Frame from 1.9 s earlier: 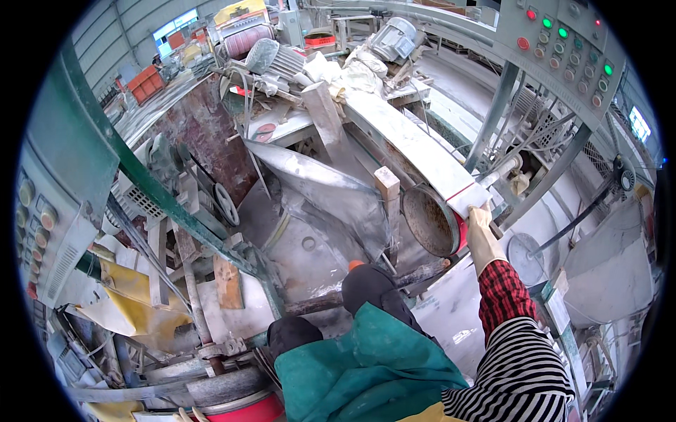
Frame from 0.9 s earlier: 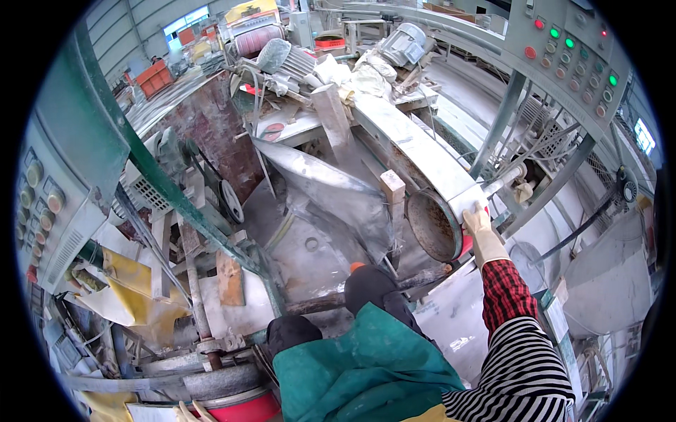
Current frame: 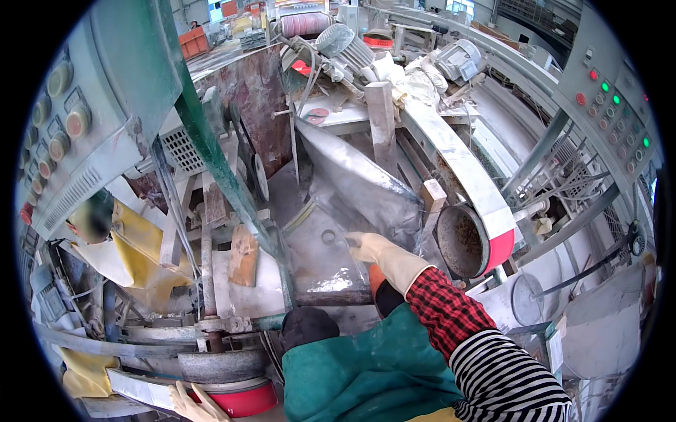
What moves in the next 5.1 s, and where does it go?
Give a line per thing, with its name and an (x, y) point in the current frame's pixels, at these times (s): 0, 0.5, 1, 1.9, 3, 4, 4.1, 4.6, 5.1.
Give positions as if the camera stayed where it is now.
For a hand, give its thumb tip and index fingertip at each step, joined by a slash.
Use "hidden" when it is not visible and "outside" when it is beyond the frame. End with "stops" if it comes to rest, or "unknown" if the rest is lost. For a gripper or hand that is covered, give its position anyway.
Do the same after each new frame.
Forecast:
white marble tile: hidden hidden hidden (198, 398) (198, 398) (198, 398) (198, 398) (198, 398) (212, 405)
left hand: (195, 385)/(179, 384) (197, 387)/(181, 384) (202, 389)/(186, 385) (212, 387)/(197, 385) (225, 390)/(209, 385) (238, 389)/(221, 383) (239, 389)/(223, 383) (225, 387)/(205, 383) (216, 396)/(205, 391)

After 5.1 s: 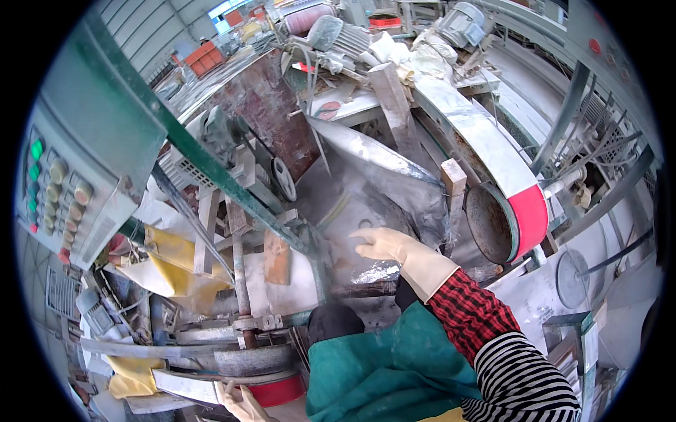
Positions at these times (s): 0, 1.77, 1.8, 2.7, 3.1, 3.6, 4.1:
white marble tile: (225, 394) (530, 200) (531, 200) (529, 194) (521, 184) stops
left hand: (245, 387)/(235, 382) (222, 387)/(205, 381) (222, 388)/(205, 382) (227, 389)/(210, 386) (218, 377)/(204, 376) (222, 376)/(210, 376) (224, 376)/(212, 377)
right hand: (358, 250)/(350, 235) (524, 203)/(534, 201) (523, 203)/(533, 200) (504, 212)/(513, 198) (391, 210)/(385, 193) (382, 247)/(376, 234) (382, 248)/(375, 235)

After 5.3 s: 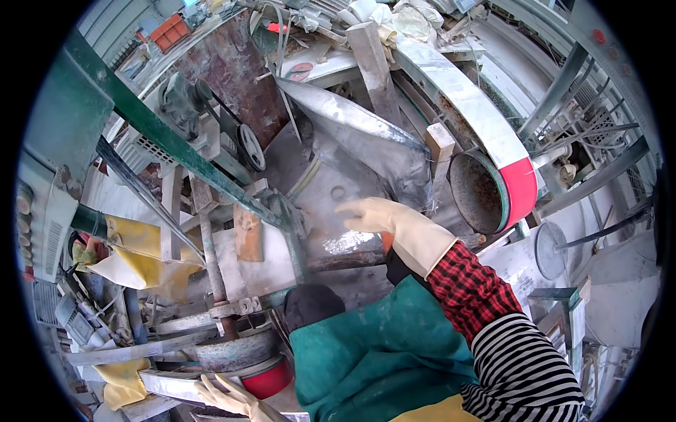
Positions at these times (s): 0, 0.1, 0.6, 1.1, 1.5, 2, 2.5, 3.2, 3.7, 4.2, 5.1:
white marble tile: hidden hidden (209, 402) (209, 402) (209, 402) (209, 402) (209, 402) (224, 391) (204, 335) (474, 150) (502, 154)
left hand: (216, 379)/(203, 378) (217, 380)/(203, 378) (223, 377)/(208, 377) (231, 376)/(215, 375) (236, 376)/(220, 374) (244, 375)/(227, 372) (251, 373)/(237, 371) (253, 374)/(230, 363) (200, 307)/(201, 291) (209, 380)/(196, 380) (217, 376)/(200, 372)

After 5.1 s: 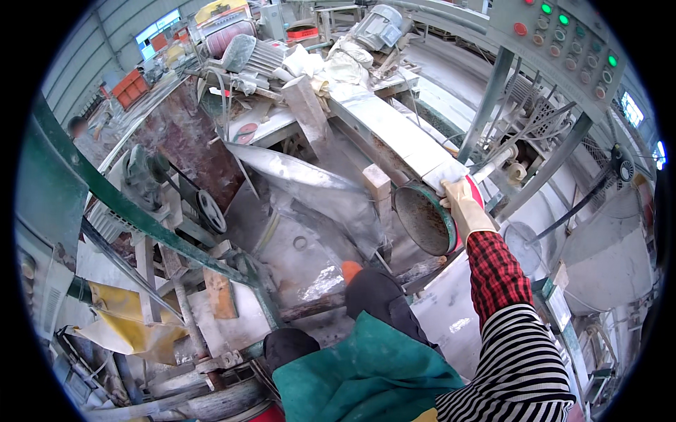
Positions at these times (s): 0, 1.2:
left hand: outside/(196, 421) (188, 400)/(176, 388)
right hand: (444, 181)/(452, 184) (195, 395)/(193, 390)

